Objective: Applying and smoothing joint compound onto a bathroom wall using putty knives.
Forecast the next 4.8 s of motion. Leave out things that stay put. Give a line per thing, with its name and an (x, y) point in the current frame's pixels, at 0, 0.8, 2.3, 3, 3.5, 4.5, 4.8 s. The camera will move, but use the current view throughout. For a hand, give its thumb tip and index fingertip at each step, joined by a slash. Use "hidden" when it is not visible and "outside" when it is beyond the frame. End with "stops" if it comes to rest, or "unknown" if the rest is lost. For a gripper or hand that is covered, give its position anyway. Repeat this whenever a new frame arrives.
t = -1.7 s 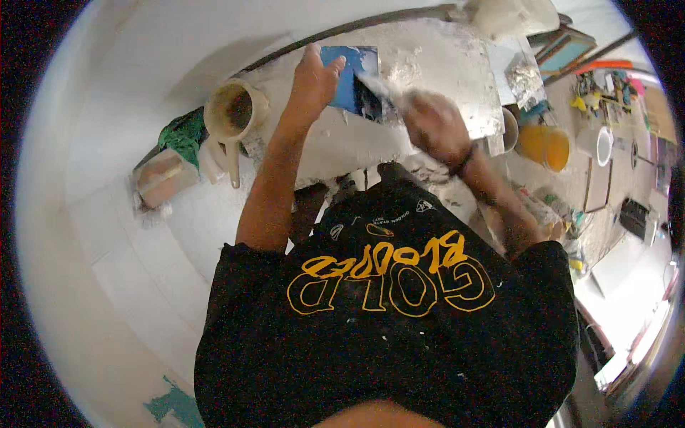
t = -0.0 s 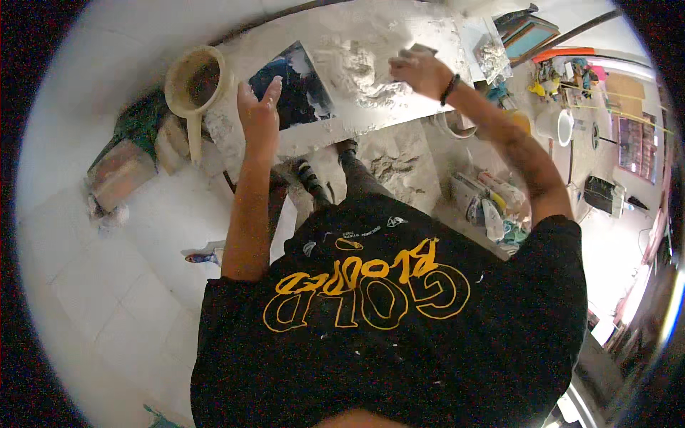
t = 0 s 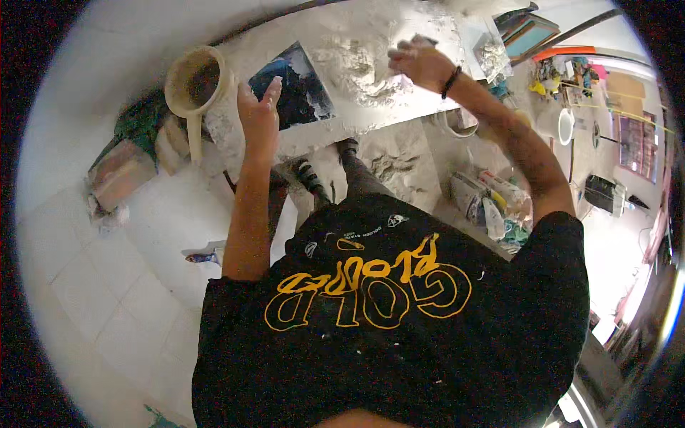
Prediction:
wide blue steel putty knife: (291, 90) (288, 99) (271, 118) (281, 111) (339, 26) (277, 117) (261, 121)
wide blue steel putty knife: (420, 44) (398, 59) (355, 41) (362, 44) (368, 48) (343, 106) (367, 56)
left hand: (280, 77)/(268, 79) (274, 89)/(263, 94) (256, 112)/(242, 112) (274, 103)/(274, 101) (342, 32)/(323, 20) (268, 103)/(258, 95) (254, 111)/(247, 107)
right hand: (396, 68)/(389, 65) (395, 73)/(379, 67) (367, 45)/(348, 44) (374, 43)/(377, 39) (368, 29)/(371, 29) (354, 115)/(349, 107) (378, 53)/(387, 41)

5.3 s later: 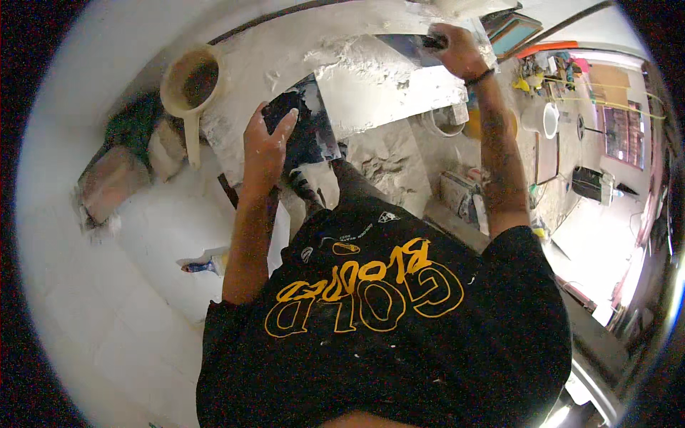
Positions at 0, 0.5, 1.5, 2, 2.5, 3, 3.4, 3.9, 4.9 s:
wide blue steel putty knife: (301, 123) (326, 114) (328, 101) (284, 122) (256, 191) (255, 199) (265, 201) (275, 189) (293, 170)
wide blue steel putty knife: (412, 48) (449, 102) (425, 80) (369, 28) (342, 66) (363, 92) (360, 86) (348, 104) (366, 95)
left hand: (292, 113)/(285, 110) (319, 100)/(315, 100) (320, 86)/(313, 84) (273, 115)/(268, 109) (244, 187)/(236, 174) (245, 196)/(241, 184) (253, 198)/(248, 185) (263, 185)/(260, 173) (279, 160)/(277, 150)
right hand: (421, 52)/(431, 38) (457, 118)/(455, 110) (437, 84)/(451, 81) (372, 54)/(372, 35) (367, 79)/(352, 61) (378, 103)/(364, 98) (375, 93)/(364, 91) (373, 108)/(362, 105) (386, 87)/(371, 83)

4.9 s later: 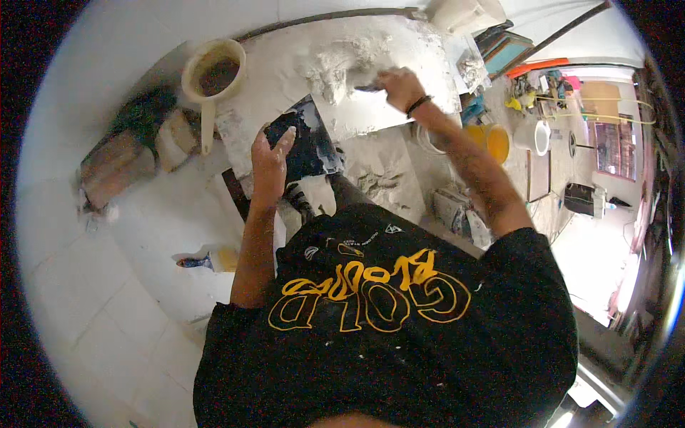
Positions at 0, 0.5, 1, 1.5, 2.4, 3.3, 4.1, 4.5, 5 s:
wide blue steel putty knife: (303, 139) (293, 133) (291, 133) (291, 143) (285, 140) (281, 146) (277, 146) (283, 147) (294, 145)
wide blue steel putty knife: (369, 87) (357, 62) (357, 56) (357, 69) (340, 55) (343, 76) (325, 74) (335, 46) (310, 37)
left hand: (292, 128)/(290, 121) (285, 123)/(283, 117) (277, 121)/(277, 118) (279, 132)/(279, 127) (276, 127)/(276, 124) (271, 135)/(264, 128) (271, 132)/(266, 127) (278, 135)/(273, 130) (286, 133)/(277, 127)
right hand: (388, 80)/(375, 77) (380, 69)/(367, 64) (379, 62)/(365, 57) (377, 63)/(362, 59) (366, 63)/(352, 59) (363, 67)/(350, 66) (343, 61)/(328, 60) (348, 55)/(335, 56) (332, 39)/(319, 40)

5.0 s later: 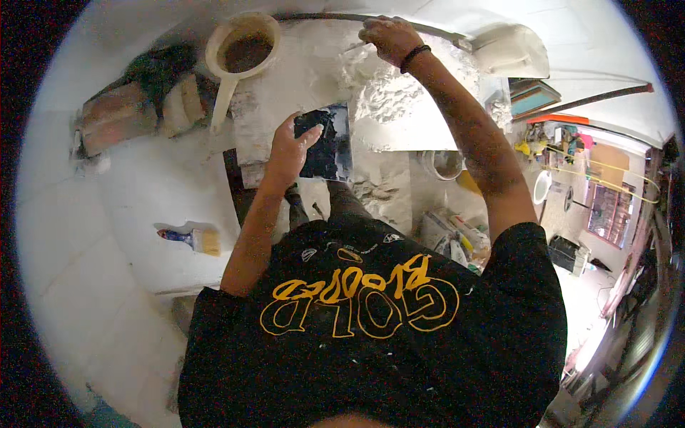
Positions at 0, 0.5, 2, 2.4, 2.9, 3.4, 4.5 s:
wide blue steel putty knife: (323, 142) (349, 110) (445, 65) (432, 69) (436, 55) (450, 74) (456, 58)
wide blue steel putty knife: (363, 41) (426, 69) (510, 91) (466, 83) (462, 83) (516, 128) (465, 85)
left hand: (320, 129)/(310, 120) (351, 100)/(333, 85) (454, 51)/(434, 39) (438, 55)/(425, 56) (437, 53)/(418, 47) (432, 65)/(442, 65) (446, 59)/(440, 45)
right hand: (383, 49)/(370, 46) (437, 75)/(433, 70) (514, 104)/(517, 93) (476, 101)/(478, 88) (462, 118)/(467, 102) (523, 149)/(528, 140) (473, 98)/(475, 90)

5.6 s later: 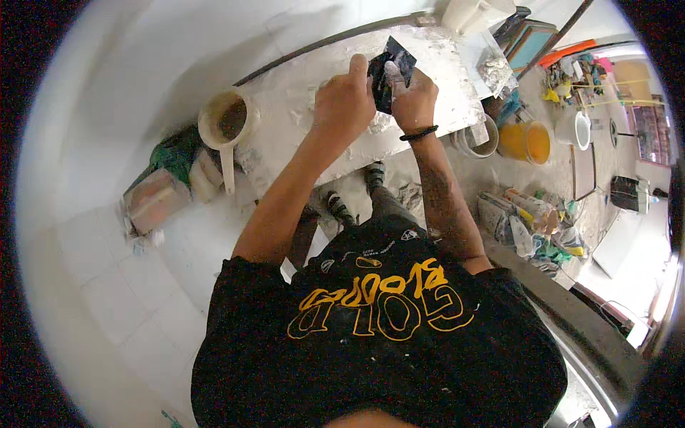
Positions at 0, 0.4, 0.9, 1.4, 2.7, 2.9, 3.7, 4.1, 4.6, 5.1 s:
wide blue steel putty knife: (378, 77) (339, 84) (347, 82) (360, 78) (282, 185) (256, 225) (252, 247) (274, 234) (299, 207) (297, 219)
wide blue steel putty knife: (397, 66) (383, 119) (417, 85) (448, 70) (374, 139) (328, 175) (345, 160) (347, 151) (371, 128) (349, 125)
left hand: (368, 81)/(357, 68) (332, 67)/(318, 63) (346, 66)/(335, 62) (349, 75)/(334, 70) (278, 191)/(268, 194) (255, 229)/(246, 230) (246, 247)/(239, 245) (267, 234)/(258, 229) (287, 210)/(269, 203) (287, 219)/(278, 210)
right hand: (389, 67)/(397, 76) (400, 135)/(396, 129) (426, 106)/(414, 97) (457, 82)/(452, 68) (383, 152)/(371, 142) (347, 186)/(335, 177) (355, 168)/(347, 160) (366, 150)/(352, 142) (387, 133)/(378, 126) (369, 127)/(355, 121)

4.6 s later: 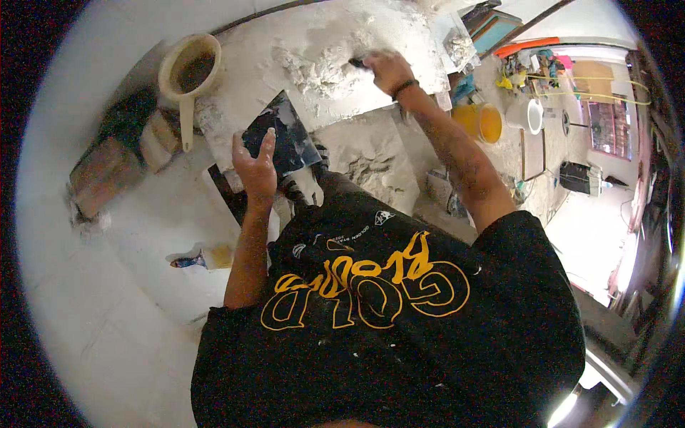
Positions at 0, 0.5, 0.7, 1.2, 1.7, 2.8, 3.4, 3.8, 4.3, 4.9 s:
wide blue steel putty knife: (281, 135) (276, 153) (271, 159) (261, 181) (274, 160) (400, 30) outside outside (335, 108) (303, 193)
wide blue steel putty knife: (360, 63) (339, 56) (348, 51) (350, 54) (369, 55) (466, 36) outside (449, 23) (408, 80) (391, 123)
left hand: (269, 135)/(243, 133) (265, 152)/(251, 147) (257, 158)/(245, 156) (253, 176)/(250, 174) (257, 156)/(254, 151) (406, 32)/(391, 27) (439, 20)/outside outside (329, 124)/(320, 106) (301, 212)/(295, 198)
right hand: (377, 68)/(367, 62) (361, 59)/(346, 53) (363, 55)/(351, 51) (358, 62)/(347, 56) (378, 58)/(366, 55) (477, 52)/(484, 41) (483, 23)/outside (462, 41)/(446, 15) (421, 87)/(400, 75) (409, 125)/(383, 116)

